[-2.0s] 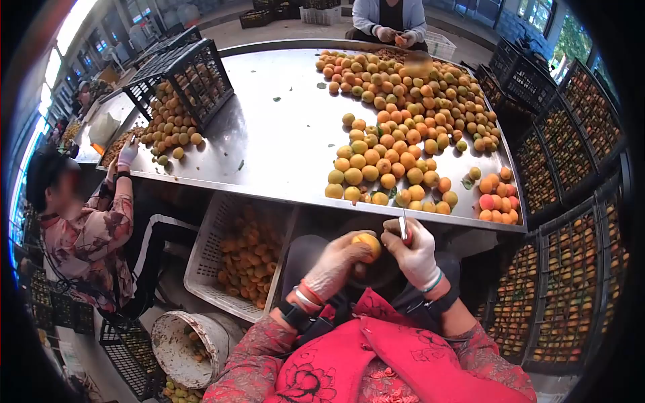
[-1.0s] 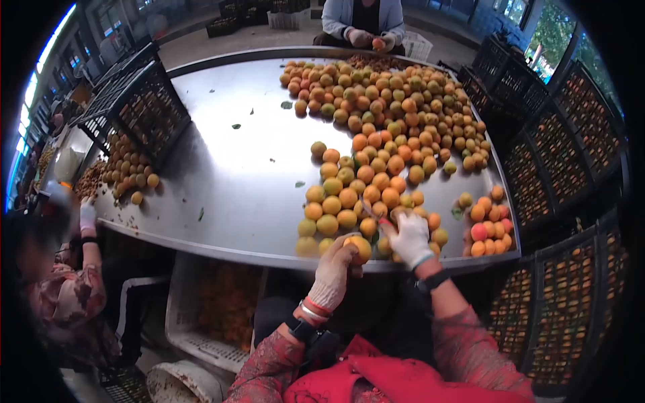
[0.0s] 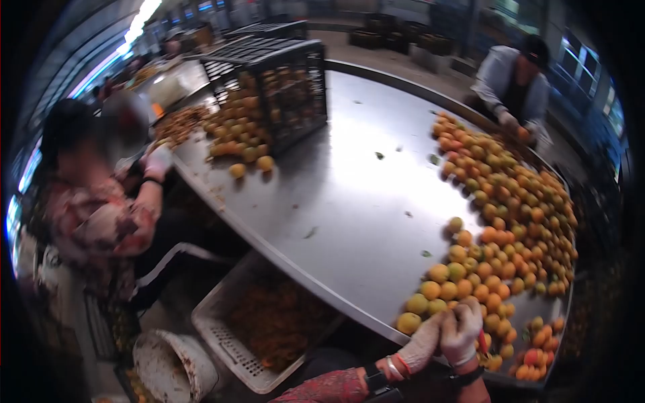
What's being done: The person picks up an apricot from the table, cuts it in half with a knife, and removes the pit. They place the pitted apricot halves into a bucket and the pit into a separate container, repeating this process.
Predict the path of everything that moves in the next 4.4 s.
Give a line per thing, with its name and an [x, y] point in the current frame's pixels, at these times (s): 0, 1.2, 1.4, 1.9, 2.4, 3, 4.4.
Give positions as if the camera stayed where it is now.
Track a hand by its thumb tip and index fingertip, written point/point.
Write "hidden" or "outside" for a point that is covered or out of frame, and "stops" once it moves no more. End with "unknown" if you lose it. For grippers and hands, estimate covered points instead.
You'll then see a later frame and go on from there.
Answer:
red-handled curved knife: [482, 341] hidden hidden [477, 330] [477, 330] hidden [507, 329]
yellow-orange apricot: hidden [482, 320] [493, 324] [463, 365] [487, 330] [468, 315] [468, 329]
apricot half: hidden [449, 320] [424, 307] [367, 353] hidden hidden hidden
left hand: [444, 323]/[451, 320] [445, 302]/[466, 306] [418, 290]/[438, 291] [366, 347]/[371, 333] [490, 333]/[494, 319] [474, 327]/[471, 302] [473, 337]/[472, 318]
right hand: [450, 314]/[453, 315] [488, 317]/[492, 301] [503, 316]/[502, 301] [473, 355]/[468, 340] [522, 331]/[520, 312] [484, 322]/[488, 316] [523, 318]/[520, 304]

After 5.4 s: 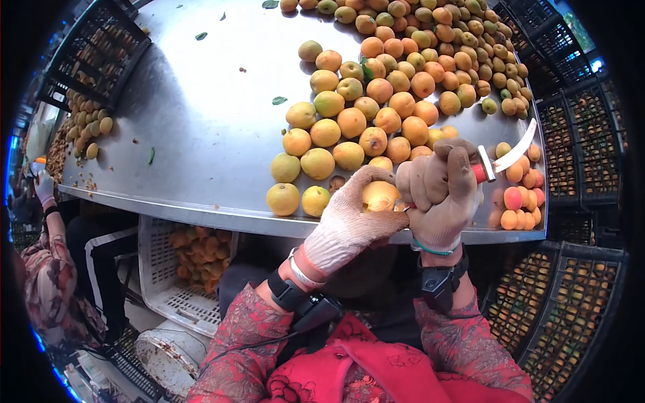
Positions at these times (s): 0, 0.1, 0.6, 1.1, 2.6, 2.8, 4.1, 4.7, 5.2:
red-handled curved knife: [478, 172] [475, 167] [441, 163] [448, 160] [393, 231] [436, 206] [504, 164] [462, 167] [414, 178]
yellow-orange apricot: [381, 197] [382, 199] [384, 212] [386, 208] [278, 269] hidden hidden hidden hidden
orange apricot: [387, 120] [387, 120] [387, 120] [387, 120] [387, 120] [387, 120] [400, 106] [413, 159] [383, 173]
left hand: [408, 214]/[393, 185] [407, 216]/[391, 187] [410, 238]/[400, 199] [397, 226]/[399, 198] [284, 262]/[285, 253] [214, 271]/[213, 262] [423, 149]/[425, 130] [447, 168]/[440, 136] [402, 178]/[387, 144]
right hand: [462, 155]/[440, 147] [464, 150]/[437, 151] [446, 147]/[433, 158] [458, 143]/[444, 157] [378, 262]/[378, 254] [423, 226]/[423, 218] [522, 173]/[500, 171] [486, 175]/[458, 177] [410, 191]/[405, 176]

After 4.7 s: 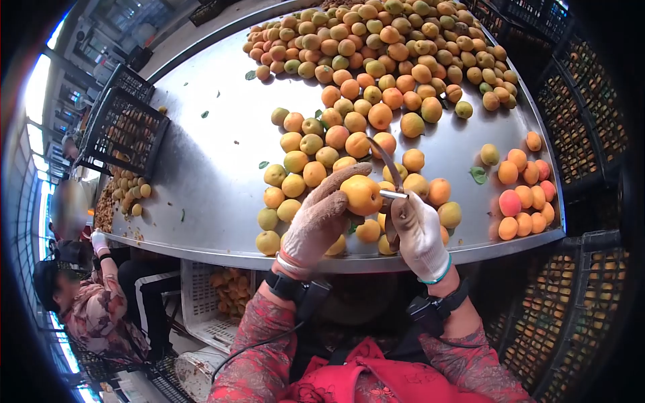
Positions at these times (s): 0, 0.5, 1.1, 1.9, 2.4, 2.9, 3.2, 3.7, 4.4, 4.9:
red-handled curved knife: [396, 193] [348, 214] [281, 235] [301, 229] [299, 224] [300, 228] [299, 229] [299, 232] [300, 229] [292, 230]
orange apricot: [361, 194] [342, 213] [308, 207] [301, 205] [311, 203] [308, 200] [310, 202] [310, 201] [304, 202] [299, 200]
left hand: [361, 202]/[365, 171] [301, 222]/[314, 192] [239, 210]/[268, 192] [231, 210]/[263, 185] [262, 218]/[273, 186] [235, 205]/[282, 188] [237, 206]/[274, 186] [231, 203]/[279, 188] [225, 207]/[272, 189] [226, 201]/[266, 188]
right hand: [395, 200]/[383, 206] [337, 228]/[339, 215] [293, 224]/[282, 261] [289, 241]/[299, 236] [287, 239]/[299, 232] [287, 240]/[302, 235] [287, 240]/[301, 231] [288, 241]/[303, 234] [291, 241]/[304, 233] [281, 243]/[296, 239]

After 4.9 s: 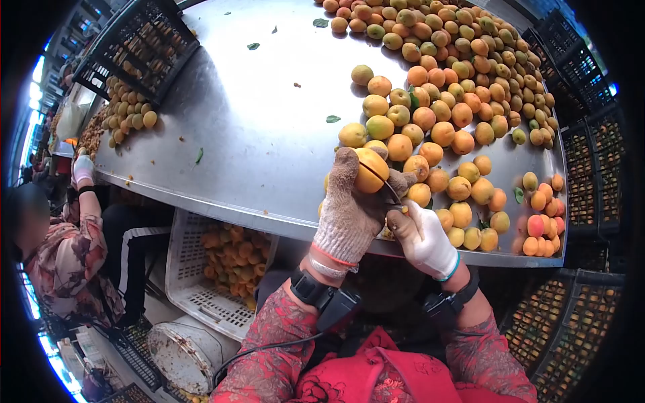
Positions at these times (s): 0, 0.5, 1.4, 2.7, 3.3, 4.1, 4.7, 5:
red-handled curved knife: [398, 205] [404, 206] hidden [437, 194] [482, 197] [518, 230] [490, 191] [505, 183]
orange apricot: [368, 170] [385, 176] [390, 182] [376, 171] [383, 168] [422, 219] [428, 223] [424, 211]
left hand: [338, 149]/[384, 149] [374, 164]/[395, 155] [405, 194]/[394, 166] [386, 172]/[384, 145] [381, 168]/[394, 156] [437, 231]/[431, 192] [442, 240]/[439, 204] [436, 221]/[432, 195]
right hand: [387, 218]/[394, 216] [396, 218]/[416, 214] [396, 214]/[403, 171] [423, 199]/[417, 175] [465, 197]/[457, 170] [497, 214]/[516, 174] [499, 160]/[482, 169] [506, 172]/[489, 166]

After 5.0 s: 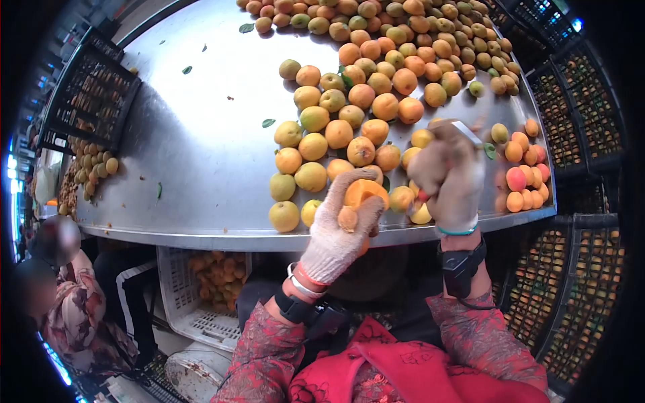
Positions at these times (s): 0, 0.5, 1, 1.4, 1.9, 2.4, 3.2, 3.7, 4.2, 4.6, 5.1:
red-handled curved knife: [453, 146] [365, 223] [455, 160] [441, 151] [413, 173] [396, 178] [366, 202] [345, 196] [334, 203] [332, 205] [326, 204]
orange apricot: [366, 197] [361, 201] [223, 269] hidden hidden hidden hidden hidden hidden hidden hidden
yellow apricot with orange blush: [443, 158] [443, 158] [443, 158] [439, 152] [383, 183] [358, 201] [338, 204] [320, 199] [293, 190] [279, 189] [282, 187]
left hand: [382, 206]/[372, 178] [371, 215]/[367, 182] [232, 264]/[219, 251] [220, 236]/[211, 221] [386, 179]/[384, 159] [347, 193]/[362, 176] [330, 188]/[338, 180] [305, 184]/[321, 180] [239, 171]/[296, 158] [218, 186]/[285, 160] [222, 185]/[286, 163]
right hand: [452, 133]/[430, 131] [358, 237]/[370, 220] [444, 170]/[451, 157] [444, 167]/[447, 140] [394, 197]/[396, 163] [373, 192]/[370, 179] [350, 208]/[350, 167] [327, 208]/[329, 169] [336, 208]/[327, 236] [323, 225]/[331, 209] [308, 220]/[319, 205]

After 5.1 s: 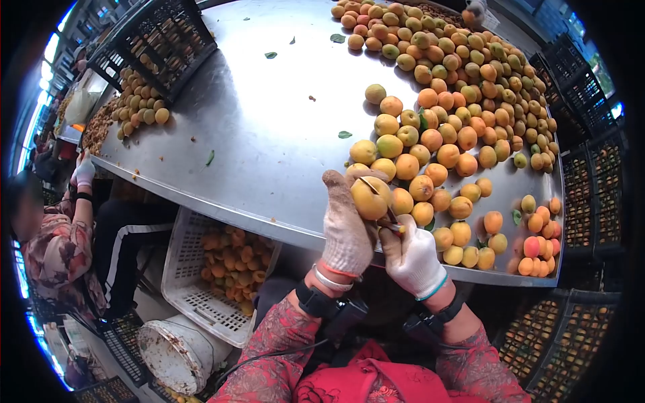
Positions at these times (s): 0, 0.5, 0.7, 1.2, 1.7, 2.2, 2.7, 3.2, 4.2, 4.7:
red-handled curved knife: [395, 224] [405, 214] [399, 216] [395, 216] [399, 215] [401, 215] [402, 212] [401, 221] [396, 237] [412, 237]
yellow apricot with orange blush: [371, 197] [386, 186] [385, 184] [378, 188] [381, 190] [383, 188] [386, 187] [388, 195] [388, 210] [403, 207]
left hand: [319, 176]/[375, 178] [398, 203]/[387, 163] [362, 174]/[402, 173] [347, 174]/[393, 172] [347, 170]/[388, 171] [347, 171]/[392, 171] [355, 171]/[401, 173] [391, 193]/[394, 179] [396, 221]/[398, 188] [411, 222]/[410, 180]
right hand: [376, 233]/[388, 223] [390, 226]/[404, 220] [384, 227]/[398, 219] [382, 223]/[398, 216] [384, 225]/[397, 214] [384, 224]/[397, 210] [386, 224]/[398, 216] [391, 229]/[397, 221] [383, 242]/[375, 238] [392, 255]/[385, 242]

